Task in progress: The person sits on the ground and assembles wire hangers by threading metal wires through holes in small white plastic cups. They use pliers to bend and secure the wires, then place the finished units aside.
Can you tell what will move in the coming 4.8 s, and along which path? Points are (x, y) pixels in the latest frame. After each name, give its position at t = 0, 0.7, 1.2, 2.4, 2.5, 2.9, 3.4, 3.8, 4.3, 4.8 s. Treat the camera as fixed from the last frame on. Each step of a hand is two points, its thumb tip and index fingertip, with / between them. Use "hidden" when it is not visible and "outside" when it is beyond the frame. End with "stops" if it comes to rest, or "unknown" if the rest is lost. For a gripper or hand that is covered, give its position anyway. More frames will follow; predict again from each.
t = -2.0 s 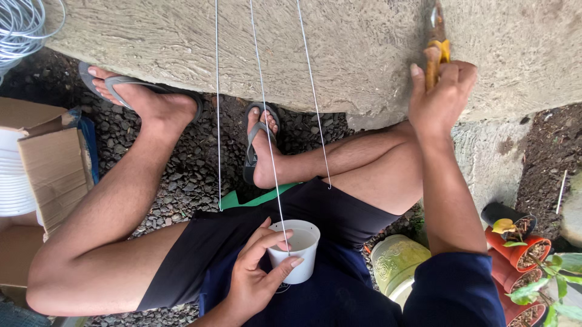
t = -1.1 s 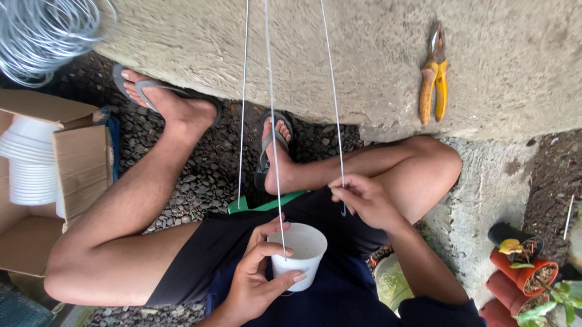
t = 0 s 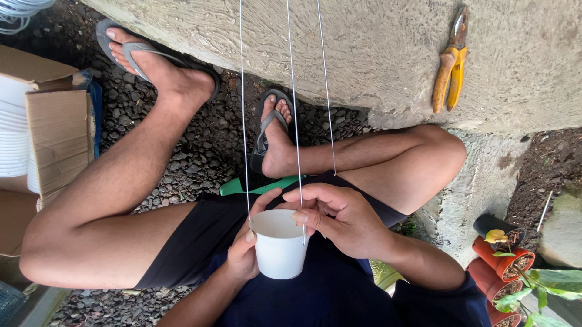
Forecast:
three-strand metal wire hanger: (296, 118) (288, 116) (291, 119) (298, 117) (298, 118) (302, 119) (309, 122) (314, 123) (316, 125) (329, 120)
left hand: (254, 230)/(281, 190) (259, 237)/(279, 187) (278, 251)/(276, 182) (279, 253)/(280, 184) (279, 251)/(280, 184) (298, 265)/(279, 217) (299, 262)/(296, 248) (301, 264)/(295, 251) (301, 267)/(295, 257) (300, 275)/(294, 263)
right hand: (300, 217)/(288, 199) (292, 210)/(282, 200) (288, 211)/(280, 201) (293, 244)/(297, 233) (292, 242)/(298, 230) (299, 244)/(302, 235) (301, 256)/(295, 233) (301, 257)/(302, 240) (303, 256)/(303, 248) (306, 258)/(310, 248)

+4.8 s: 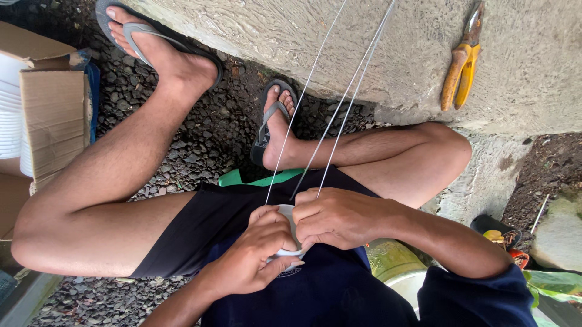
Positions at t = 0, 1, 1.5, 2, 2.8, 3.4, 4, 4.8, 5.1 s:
small white plastic cup: (288, 233) (299, 247) (303, 242) (307, 238) (309, 238) (306, 238) (306, 239) (306, 244) (305, 244)
yellow-handled pliers: (464, 57) (464, 57) (464, 57) (464, 57) (517, 125) (343, 240) (346, 244) stops
three-strand metal wire hanger: (335, 114) (333, 116) (339, 117) (339, 109) (344, 120) stops
left hand: (299, 268)/(293, 257) (294, 261)/(285, 250) (303, 259)/(293, 251) (304, 253)/(302, 243) (307, 261)/(306, 247) (307, 263)/(298, 249) (307, 265)/(298, 251) (319, 234)/(322, 233) (317, 236)/(319, 236)
right hand: (306, 252)/(310, 242) (342, 164)/(368, 147) (322, 213)/(319, 202) (428, 104)/(475, 84) (477, 151)/(475, 137) (361, 258)/(363, 239) (368, 267)/(369, 248) (368, 264)/(369, 247) (364, 263)/(366, 247)

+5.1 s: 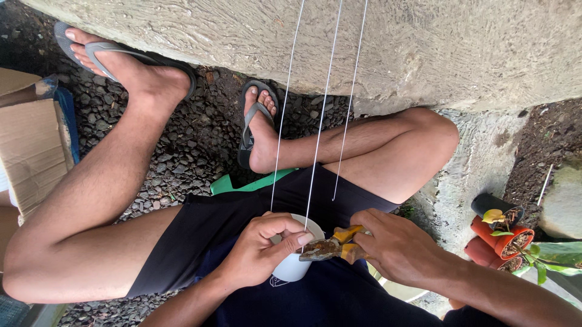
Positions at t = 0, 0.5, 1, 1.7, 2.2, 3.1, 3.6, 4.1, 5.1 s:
small white plastic cup: (295, 250) (294, 249) (293, 248) (292, 249) (293, 248) (291, 246) (288, 242) (270, 239) (263, 235)
yellow-handled pliers: (336, 245) (334, 243) (333, 241) (332, 244) (334, 245) (332, 240) (492, 74) (481, 46) (477, 56)
three-strand metal wire hanger: (321, 123) (321, 121) (320, 123) (320, 122) (320, 120) (316, 119) (306, 117) (292, 105) (291, 103)
left hand: (306, 240)/(308, 239) (305, 237)/(306, 239) (301, 237)/(306, 238) (304, 239)/(307, 240) (305, 238)/(305, 238) (300, 236)/(302, 235) (292, 257)/(284, 249) (271, 247)/(271, 242) (247, 248)/(252, 183)
right hand: (359, 260)/(359, 244) (357, 256)/(360, 243) (352, 254)/(355, 240) (352, 260)/(353, 246) (359, 262)/(358, 246) (349, 251)/(357, 240) (467, 100)/(472, 103) (459, 53)/(495, 51) (324, 215)/(316, 200)

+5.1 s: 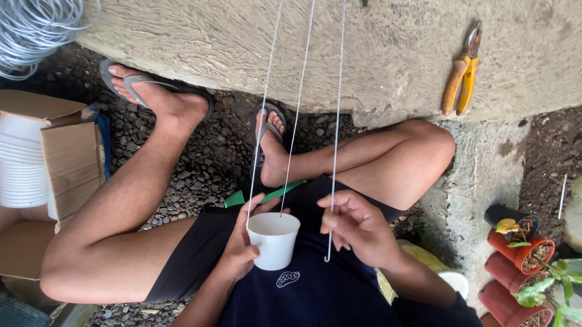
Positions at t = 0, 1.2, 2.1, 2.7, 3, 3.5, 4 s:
small white plastic cup: (273, 241) (285, 246) (281, 240) (279, 241) (273, 240) (268, 232) (270, 231)
three-strand metal wire hanger: (297, 118) (309, 133) (289, 132) (288, 131) (287, 127) (282, 125) (314, 125)
left hand: (257, 251)/(263, 194) (289, 263)/(276, 192) (296, 259)/(261, 189) (289, 261)/(261, 189) (283, 261)/(257, 186) (281, 260)/(249, 181) (290, 258)/(250, 185)
right hand: (331, 220)/(323, 207) (300, 225)/(299, 215) (305, 225)/(306, 215) (305, 253)/(298, 240) (301, 252)/(295, 239) (301, 247)/(296, 236) (302, 246)/(295, 233)

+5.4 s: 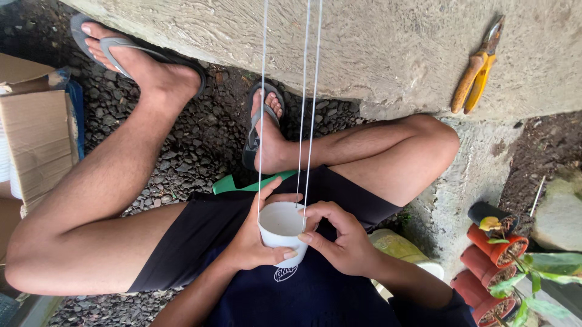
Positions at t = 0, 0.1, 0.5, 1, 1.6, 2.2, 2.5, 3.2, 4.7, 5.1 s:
small white plastic cup: (284, 233) (282, 234) (285, 236) (288, 237) (294, 237) (296, 232) (294, 236) (290, 235) (295, 235) (295, 232)
yellow-handled pliers: (479, 65) (479, 65) (479, 65) (479, 65) (479, 65) (479, 65) (479, 65) (479, 65) (479, 65) (488, 56)
three-strand metal wire hanger: (303, 114) (303, 114) (307, 116) (314, 117) (316, 119) (320, 113) (318, 115) (330, 115) (334, 111) (334, 103)
left hand: (291, 255)/(278, 179) (288, 254)/(278, 180) (301, 254)/(283, 235) (296, 249)/(294, 242) (302, 253)/(293, 246) (302, 249)/(291, 234) (303, 246)/(293, 235) (300, 251)/(294, 240) (308, 214)/(309, 204) (304, 210)/(306, 203)
right hand: (302, 236)/(304, 220) (301, 238)/(298, 218) (297, 236)/(295, 224) (293, 237)/(298, 229) (300, 219)/(293, 197) (302, 201)/(295, 174) (296, 230)/(289, 207) (297, 240)/(304, 226) (426, 75)/(468, 58) (421, 77)/(453, 65)

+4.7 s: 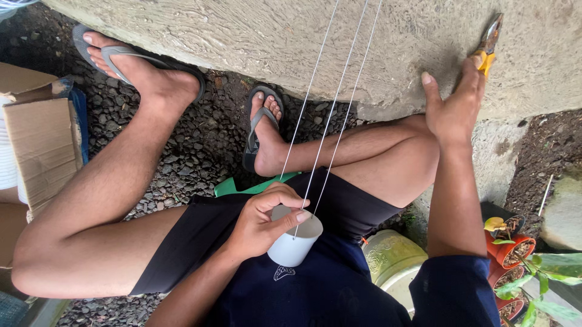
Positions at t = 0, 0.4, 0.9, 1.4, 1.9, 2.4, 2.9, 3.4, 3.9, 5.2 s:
yellow-handled pliers: (485, 55) (485, 56) (483, 58) (510, 112) (350, 229) (336, 239) (335, 240) (334, 240) (332, 236) (432, 128)
three-strand metal wire hanger: (331, 114) (331, 106) (331, 113) (332, 115) (330, 117) (331, 116) (330, 115) (330, 115) (327, 113) (313, 110)
left hand: (306, 217)/(307, 207) (303, 213)/(304, 206) (304, 214)/(305, 207) (306, 217)/(305, 210) (304, 219)/(304, 212) (304, 218)/(304, 211) (305, 217)/(304, 211) (304, 217)/(304, 210) (302, 215)/(303, 209) (295, 216)/(294, 200)
right hand: (425, 76)/(468, 58) (420, 78)/(453, 65) (459, 72)/(497, 62) (508, 139)/(486, 121) (359, 251)/(353, 231) (354, 263)/(347, 244) (355, 263)/(349, 246) (359, 262)/(355, 244) (358, 255)/(357, 240) (423, 155)/(420, 140)

